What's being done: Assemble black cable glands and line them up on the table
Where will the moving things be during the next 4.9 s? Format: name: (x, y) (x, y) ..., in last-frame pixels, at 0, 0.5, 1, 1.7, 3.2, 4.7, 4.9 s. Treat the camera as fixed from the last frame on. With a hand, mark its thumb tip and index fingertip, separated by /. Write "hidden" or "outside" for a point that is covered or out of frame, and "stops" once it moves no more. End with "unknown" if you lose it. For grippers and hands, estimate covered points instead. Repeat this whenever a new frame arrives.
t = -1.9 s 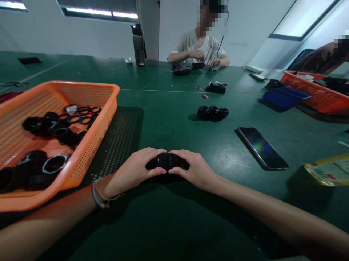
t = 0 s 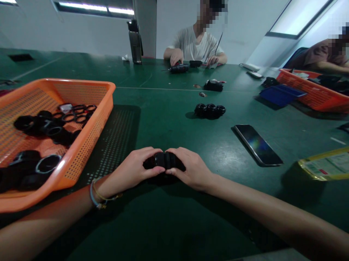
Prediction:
black cable gland: (164, 161) (165, 162) (165, 162) (166, 162) (166, 160) (160, 152) (160, 152)
left hand: (164, 167)/(164, 159) (167, 169)/(164, 158) (167, 173)/(164, 156) (165, 167)/(165, 160) (167, 169)/(165, 156) (151, 141)/(158, 150) (153, 144)/(157, 149)
right hand: (164, 169)/(163, 157) (165, 170)/(163, 158) (164, 169)/(163, 161) (168, 173)/(165, 153) (168, 165)/(165, 159) (168, 141)/(166, 149) (169, 140)/(167, 150)

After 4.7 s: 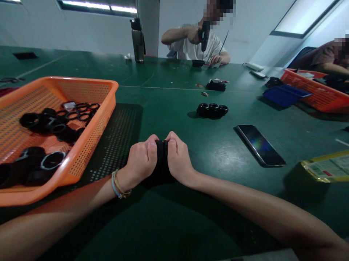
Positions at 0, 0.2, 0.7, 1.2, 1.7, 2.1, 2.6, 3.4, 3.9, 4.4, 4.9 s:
left hand: (154, 140)/(160, 148) (155, 142)/(159, 148) (149, 134)/(157, 148) (148, 140)/(158, 151) (151, 141)/(156, 150) (151, 140)/(156, 149) (148, 134)/(157, 145) (150, 138)/(156, 147) (152, 140)/(156, 146) (151, 136)/(156, 144) (150, 134)/(157, 146)
right hand: (170, 139)/(169, 148) (171, 139)/(169, 149) (154, 159)/(158, 140) (157, 161)/(157, 145) (158, 150)/(159, 145) (158, 149)/(158, 145) (155, 158)/(154, 140) (158, 150)/(156, 145) (159, 147)/(155, 148) (155, 149)/(158, 144) (156, 157)/(157, 141)

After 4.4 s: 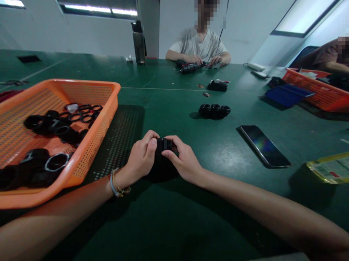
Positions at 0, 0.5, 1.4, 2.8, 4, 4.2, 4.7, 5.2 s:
right hand: (158, 150)/(161, 145) (159, 158)/(160, 142) (162, 148)/(161, 147) (162, 158)/(161, 145) (159, 160)/(159, 142) (161, 161)/(158, 144) (160, 154)/(160, 144) (163, 148)/(161, 150)

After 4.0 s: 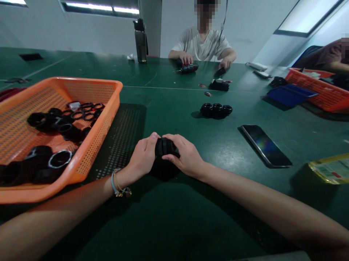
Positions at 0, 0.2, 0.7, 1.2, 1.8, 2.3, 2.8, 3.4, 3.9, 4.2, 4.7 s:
left hand: (155, 133)/(160, 149) (154, 134)/(160, 150) (153, 136)/(162, 147) (159, 140)/(160, 146) (153, 131)/(161, 143) (154, 131)/(160, 145) (153, 134)/(164, 150) (157, 137)/(162, 146) (157, 134)/(162, 143) (167, 140)/(167, 145) (164, 135)/(168, 152)
right hand: (161, 158)/(161, 140) (162, 159)/(160, 142) (162, 152)/(162, 142) (165, 147)/(162, 148) (159, 153)/(160, 139) (160, 155)/(157, 139) (163, 161)/(160, 142) (166, 148)/(164, 146) (165, 144)/(164, 141) (175, 137)/(169, 144) (174, 144)/(172, 148)

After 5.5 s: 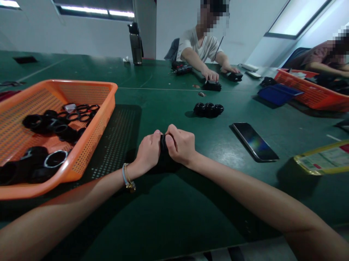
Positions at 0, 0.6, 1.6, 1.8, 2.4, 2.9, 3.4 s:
black cable gland: (164, 143) (167, 143) (168, 142) (165, 144) (162, 142) (164, 137) (195, 111)
left hand: (160, 130)/(163, 146) (160, 129)/(163, 146) (161, 130)/(164, 142) (159, 130)/(163, 144) (158, 133)/(158, 135) (168, 140)/(160, 125) (168, 140)/(168, 137)
right hand: (169, 135)/(167, 140) (173, 134)/(170, 140) (172, 129)/(172, 141) (170, 136)/(166, 140) (158, 150)/(157, 134) (162, 144)/(160, 131) (190, 113)/(196, 108)

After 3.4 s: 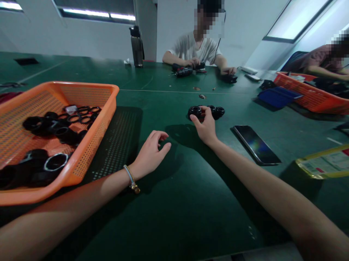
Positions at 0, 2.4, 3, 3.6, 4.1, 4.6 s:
black cable gland parts: (37, 125) (37, 125) (37, 125) (63, 116) (91, 106) hidden
left hand: (169, 143)/(169, 139) (69, 104)/(39, 103) (66, 102)/(55, 112) unknown
right hand: (191, 116)/(196, 110) (190, 126)/(185, 126) stops

